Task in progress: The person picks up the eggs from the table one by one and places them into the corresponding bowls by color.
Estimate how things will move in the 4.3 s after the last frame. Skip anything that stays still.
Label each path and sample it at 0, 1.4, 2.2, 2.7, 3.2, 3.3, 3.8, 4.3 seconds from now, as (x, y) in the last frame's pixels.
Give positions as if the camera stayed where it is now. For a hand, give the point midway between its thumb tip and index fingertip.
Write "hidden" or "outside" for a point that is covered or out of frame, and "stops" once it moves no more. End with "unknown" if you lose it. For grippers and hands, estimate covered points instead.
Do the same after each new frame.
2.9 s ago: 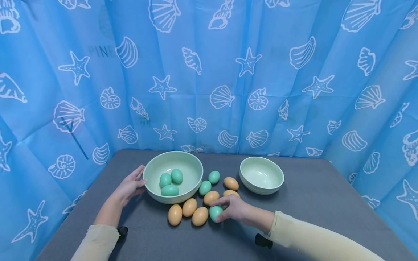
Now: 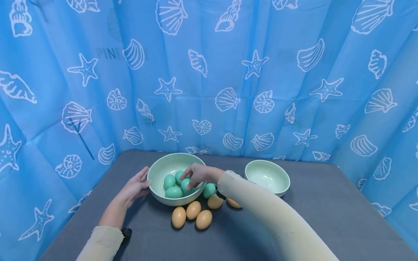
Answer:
right hand: (187, 186) (191, 181) (216, 168) (221, 172) (221, 178) (220, 178) (219, 179) (221, 176)

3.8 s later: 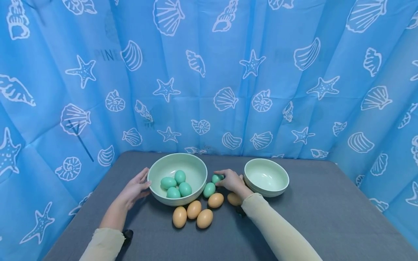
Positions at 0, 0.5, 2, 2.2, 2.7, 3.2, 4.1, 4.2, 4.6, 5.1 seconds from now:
green egg: (217, 179) (219, 176) (199, 169) (192, 172) (181, 177) (170, 184) (166, 191) (166, 191) (169, 191) (169, 191)
right hand: (219, 179) (221, 175) (201, 168) (195, 170) (184, 175) (171, 184) (167, 195) (167, 195) (167, 192) (177, 181)

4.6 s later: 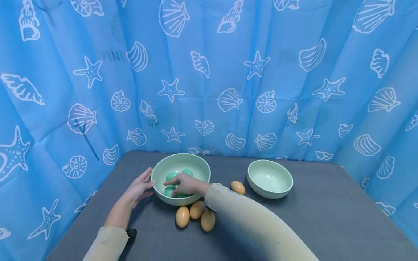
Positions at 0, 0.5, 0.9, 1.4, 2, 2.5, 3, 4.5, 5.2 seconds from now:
green egg: (212, 191) (212, 191) (212, 191) (212, 191) (212, 191) (212, 190) (212, 190) (216, 183) (215, 179)
right hand: (170, 191) (181, 181) (200, 173) (215, 177) (217, 188) (215, 190) (212, 190) (216, 183) (216, 178)

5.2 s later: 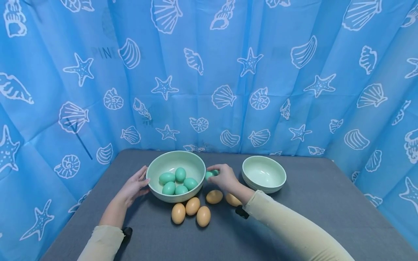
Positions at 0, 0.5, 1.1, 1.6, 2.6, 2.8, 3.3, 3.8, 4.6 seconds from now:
green egg: (210, 175) (207, 170) (193, 172) (182, 175) (177, 180) (177, 181) (172, 186) stops
right hand: (211, 175) (208, 170) (193, 171) (184, 174) (178, 180) (177, 181) (176, 184) (182, 177) (248, 159)

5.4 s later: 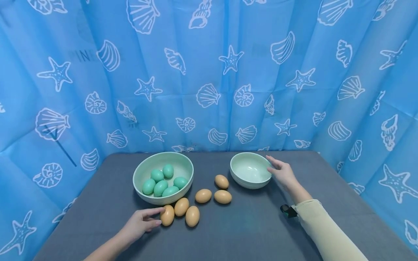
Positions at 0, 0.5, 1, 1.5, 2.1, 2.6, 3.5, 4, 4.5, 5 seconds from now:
brown egg: (167, 215) (168, 215) (169, 215) (169, 217) (176, 208) (184, 198) (201, 185) (211, 183) (218, 183) (224, 178)
left hand: (168, 215) (174, 216) (178, 213) (177, 217) (183, 205) (191, 197) (208, 182) (218, 180) (225, 179) (230, 174)

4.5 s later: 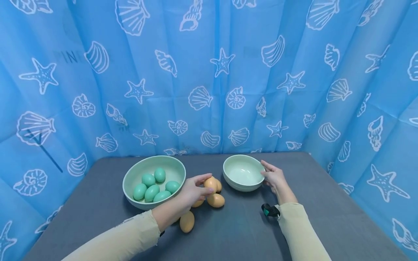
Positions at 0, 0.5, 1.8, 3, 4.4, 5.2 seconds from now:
brown egg: (210, 186) (217, 181) (233, 170) (249, 172) (242, 177) (242, 177)
left hand: (217, 181) (223, 177) (240, 167) (256, 171) (248, 165) (243, 165)

